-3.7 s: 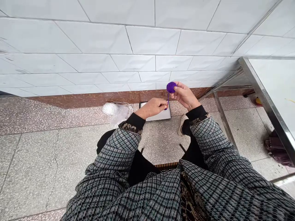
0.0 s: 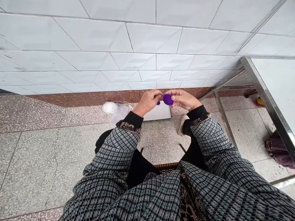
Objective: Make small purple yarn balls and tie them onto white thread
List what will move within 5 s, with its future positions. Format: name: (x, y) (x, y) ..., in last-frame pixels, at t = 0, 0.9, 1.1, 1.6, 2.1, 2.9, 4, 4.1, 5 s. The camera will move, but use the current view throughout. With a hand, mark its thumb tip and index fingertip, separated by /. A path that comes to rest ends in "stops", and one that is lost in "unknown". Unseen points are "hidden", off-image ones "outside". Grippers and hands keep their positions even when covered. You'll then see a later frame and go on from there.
larger purple yarn ball: (168, 99) (167, 93) (170, 90) (166, 96) (167, 94) (169, 90) (165, 102) stops
left hand: (160, 96)/(162, 99) (162, 99)/(164, 102) (165, 105)/(166, 109) (159, 96)/(161, 100) (162, 102)/(164, 106) (166, 103)/(167, 107) (159, 98)/(161, 101) (158, 96)/(160, 99) (158, 95)/(161, 98)
right hand: (168, 98)/(165, 96) (165, 94)/(168, 90) (166, 93)/(171, 89) (164, 98)/(165, 93) unknown

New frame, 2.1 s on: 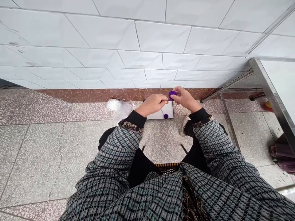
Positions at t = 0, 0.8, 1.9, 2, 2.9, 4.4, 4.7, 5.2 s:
larger purple yarn ball: (171, 94) (173, 90) (169, 102) (169, 103) (169, 103) (172, 93) (169, 99) (169, 100)
left hand: (165, 102)/(167, 106) (169, 103)/(170, 107) (163, 98)/(165, 101) (161, 96)/(164, 99) (162, 95)/(164, 98) (168, 103)/(169, 107) (161, 96)/(164, 99) (165, 101)/(167, 104)

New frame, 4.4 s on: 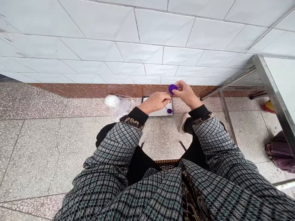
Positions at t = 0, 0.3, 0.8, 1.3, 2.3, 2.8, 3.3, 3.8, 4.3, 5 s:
larger purple yarn ball: (172, 89) (169, 95) (169, 96) (168, 98) (167, 101) (172, 86) (167, 99) (171, 84) (166, 100) (168, 94)
left hand: (168, 100)/(169, 104) (161, 92)/(164, 95) (165, 97)/(166, 101) (161, 93)/(162, 96) (163, 95)/(165, 97) (169, 98)/(170, 101) (161, 92)/(164, 95) (167, 99)/(168, 103) (160, 91)/(162, 95) (164, 97)/(165, 100)
right hand: (170, 93)/(173, 87) (169, 99)/(169, 93) (168, 100)/(167, 95) (168, 101)/(164, 96) (167, 104)/(166, 101) (170, 88)/(171, 84) (166, 103)/(164, 97) (168, 87)/(172, 82) (166, 103)/(164, 98) (166, 97)/(168, 92)

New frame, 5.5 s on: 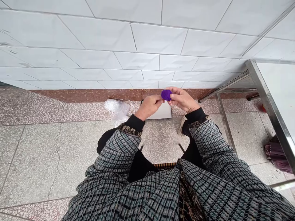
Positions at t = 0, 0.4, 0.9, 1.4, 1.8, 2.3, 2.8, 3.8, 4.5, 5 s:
larger purple yarn ball: (166, 95) (166, 99) (166, 96) (167, 100) (167, 96) (168, 97) (166, 99) (169, 91) (164, 105) (169, 92)
left hand: (161, 100)/(163, 103) (162, 102)/(164, 105) (159, 98)/(161, 101) (162, 102)/(163, 105) (160, 98)/(163, 101) (163, 103)/(165, 106) (159, 97)/(161, 100) (162, 99)/(164, 102) (158, 96)/(160, 100) (166, 105)/(168, 109)
right hand: (165, 97)/(164, 92) (163, 102)/(164, 98) (166, 99)/(164, 94) (166, 103)/(166, 98) (166, 97)/(165, 93) (166, 99)/(167, 94) (165, 102)/(163, 96) (167, 95)/(167, 90) (165, 107)/(163, 101) (165, 95)/(169, 90)

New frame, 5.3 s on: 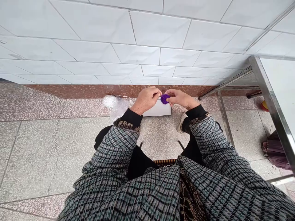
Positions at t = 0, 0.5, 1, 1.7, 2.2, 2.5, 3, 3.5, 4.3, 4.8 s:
larger purple yarn ball: (165, 99) (168, 87) (164, 100) (167, 93) (167, 92) (168, 94) (165, 108) (167, 96) (166, 101) (166, 106)
left hand: (158, 94)/(161, 98) (165, 100)/(167, 103) (157, 93)/(159, 96) (163, 100)/(164, 104) (157, 94)/(160, 96) (164, 104)/(165, 108) (158, 100)/(160, 104) (165, 109)/(166, 113) (161, 105)/(163, 107) (160, 104)/(161, 107)
right hand: (164, 102)/(164, 96) (166, 90)/(168, 85) (164, 102)/(163, 96) (166, 97)/(167, 91) (168, 95)/(166, 89) (164, 97)/(168, 91) (164, 110)/(163, 104) (164, 99)/(168, 93) (166, 106)/(166, 97) (166, 110)/(166, 104)

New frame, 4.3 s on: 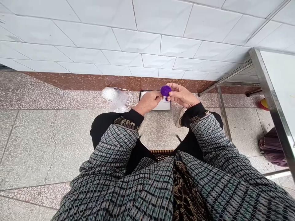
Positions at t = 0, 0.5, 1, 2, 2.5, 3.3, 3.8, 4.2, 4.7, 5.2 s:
larger purple yarn ball: (166, 91) (165, 98) (169, 84) (163, 94) (168, 86) (170, 85) (166, 96) (167, 93) (169, 86) (165, 101)
left hand: (160, 97)/(162, 99) (159, 96)/(161, 99) (165, 103)/(166, 107) (157, 92)/(166, 88) (161, 96)/(164, 98) (165, 103)/(164, 107) (158, 95)/(160, 99) (164, 103)/(163, 107) (162, 100)/(162, 104) (160, 98)/(161, 102)
right hand: (165, 95)/(166, 87) (165, 102)/(165, 96) (165, 84)/(170, 84) (161, 91)/(162, 90) (166, 87)/(169, 85) (167, 86)/(171, 84) (165, 99)/(164, 93) (166, 96)/(166, 91) (166, 88)/(169, 85) (165, 103)/(165, 98)

